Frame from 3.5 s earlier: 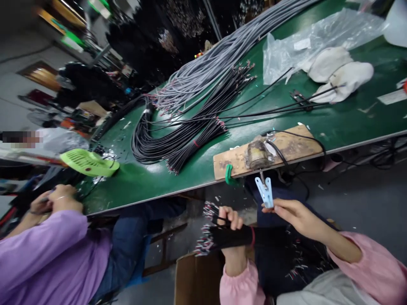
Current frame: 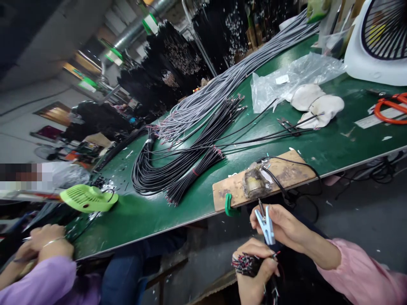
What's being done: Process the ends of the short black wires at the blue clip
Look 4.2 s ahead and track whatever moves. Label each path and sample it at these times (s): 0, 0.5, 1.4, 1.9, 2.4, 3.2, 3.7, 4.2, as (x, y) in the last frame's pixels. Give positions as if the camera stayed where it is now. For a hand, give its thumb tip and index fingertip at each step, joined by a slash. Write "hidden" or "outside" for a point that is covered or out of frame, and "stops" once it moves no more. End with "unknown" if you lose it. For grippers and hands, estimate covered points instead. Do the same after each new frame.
bundle of short black wires: (258, 269) (259, 266) (278, 275) (269, 282) (271, 279) (258, 262) (273, 272) (278, 274)
left hand: (274, 261)/(271, 258) (272, 254)/(273, 258) (289, 260)/(277, 259) (275, 261)/(274, 267) (281, 264)/(277, 268) (269, 248)/(267, 252) (281, 257)/(272, 260) (286, 258)/(274, 255)
right hand: (267, 207)/(253, 220) (274, 207)/(265, 220) (275, 249)/(279, 258) (277, 248)/(282, 260) (280, 252)/(281, 263) (267, 205)/(262, 226) (273, 254)/(276, 258) (275, 249)/(285, 261)

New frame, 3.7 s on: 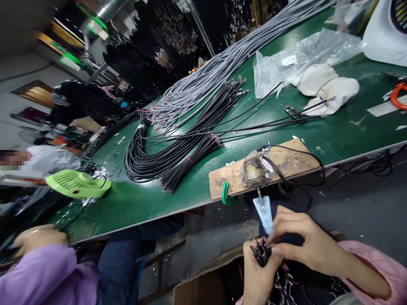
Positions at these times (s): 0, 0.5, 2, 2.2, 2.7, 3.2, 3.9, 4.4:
bundle of short black wires: (270, 260) (274, 261) (266, 264) (266, 264) (267, 263) (265, 262) (258, 254) (258, 260)
left hand: (278, 246)/(268, 248) (282, 246)/(270, 243) (269, 242)/(268, 255) (269, 242)/(267, 250) (273, 243)/(270, 254) (278, 252)/(276, 254) (275, 241)/(271, 241) (274, 247)/(272, 256)
right hand: (271, 244)/(274, 247) (272, 238)/(282, 249) (276, 238)/(272, 237) (276, 236)/(274, 232) (273, 238)/(277, 246) (279, 240)/(280, 247) (266, 201)/(260, 217) (276, 210)/(272, 220)

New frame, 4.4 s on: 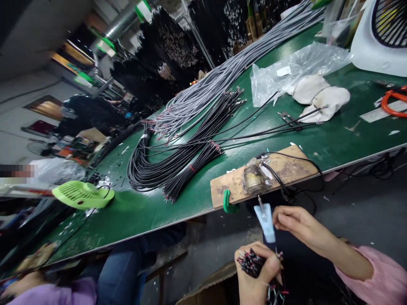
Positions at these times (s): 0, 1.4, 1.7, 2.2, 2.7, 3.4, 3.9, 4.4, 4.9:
bundle of short black wires: (261, 269) (269, 276) (269, 275) (261, 280) (262, 264) (275, 274) stops
left hand: (277, 256)/(275, 266) (274, 254)/(279, 266) (272, 254)/(275, 262) (278, 267)/(277, 267) (277, 246)/(276, 251) (283, 257)/(275, 262) (274, 253)/(266, 267) (277, 253)/(269, 265) (277, 253)/(269, 263)
right hand: (277, 217)/(274, 228) (282, 244)/(279, 252) (278, 247)/(275, 247) (267, 212)/(270, 228) (262, 209)/(268, 225) (275, 250)/(274, 255) (278, 240)/(277, 248) (282, 242)/(275, 245) (278, 241)/(273, 244)

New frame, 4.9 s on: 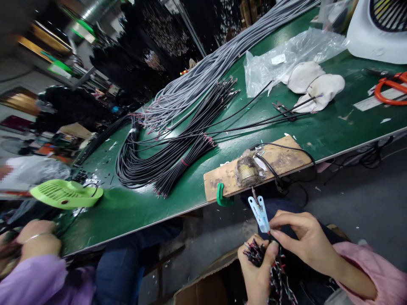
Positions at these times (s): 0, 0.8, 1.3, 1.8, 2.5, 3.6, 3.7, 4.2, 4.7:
bundle of short black wires: (267, 263) (266, 262) (266, 262) (265, 263) (253, 261) (266, 264) (266, 265) (264, 266) (263, 266)
right hand: (271, 231)/(267, 234) (271, 227)/(268, 235) (273, 225)/(272, 234) (269, 231)/(268, 234) (253, 200)/(256, 216) (264, 232)/(270, 243) (265, 230)/(270, 242) (274, 235)/(275, 244) (274, 238)/(275, 244)

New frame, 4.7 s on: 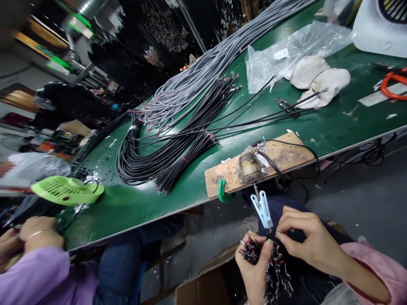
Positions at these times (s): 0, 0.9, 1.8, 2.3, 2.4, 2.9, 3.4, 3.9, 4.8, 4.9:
bundle of short black wires: (265, 261) (264, 261) (255, 251) (271, 255) (269, 256) (265, 260) (265, 260) (263, 258) (259, 252) (260, 254)
left hand: (269, 238)/(267, 246) (274, 246)/(273, 251) (267, 235)/(268, 242) (279, 240)/(271, 243) (273, 237)/(269, 246) (271, 239)/(267, 250) (270, 240)/(264, 251) (270, 243)/(266, 248) (271, 238)/(267, 242) (269, 237)/(268, 248)
right hand: (276, 234)/(277, 240) (274, 234)/(279, 242) (272, 188)/(263, 211) (266, 230)/(270, 239) (267, 225)/(273, 237) (271, 229)/(273, 239) (271, 233)/(271, 237) (270, 231)/(272, 239) (270, 196)/(266, 211) (269, 208)/(269, 216)

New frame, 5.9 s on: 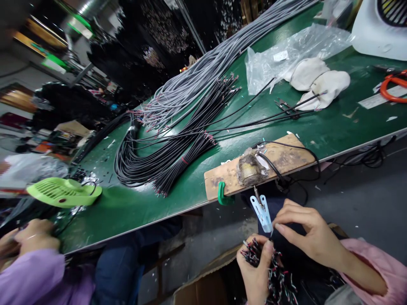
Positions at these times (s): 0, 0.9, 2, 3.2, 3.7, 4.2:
bundle of short black wires: (266, 262) (266, 262) (258, 259) (269, 260) (269, 263) (268, 264)
right hand: (277, 225)/(275, 233) (271, 234)/(273, 235) (260, 197)/(256, 215) (268, 229)/(273, 240) (272, 234)/(269, 241) (271, 228)/(274, 240)

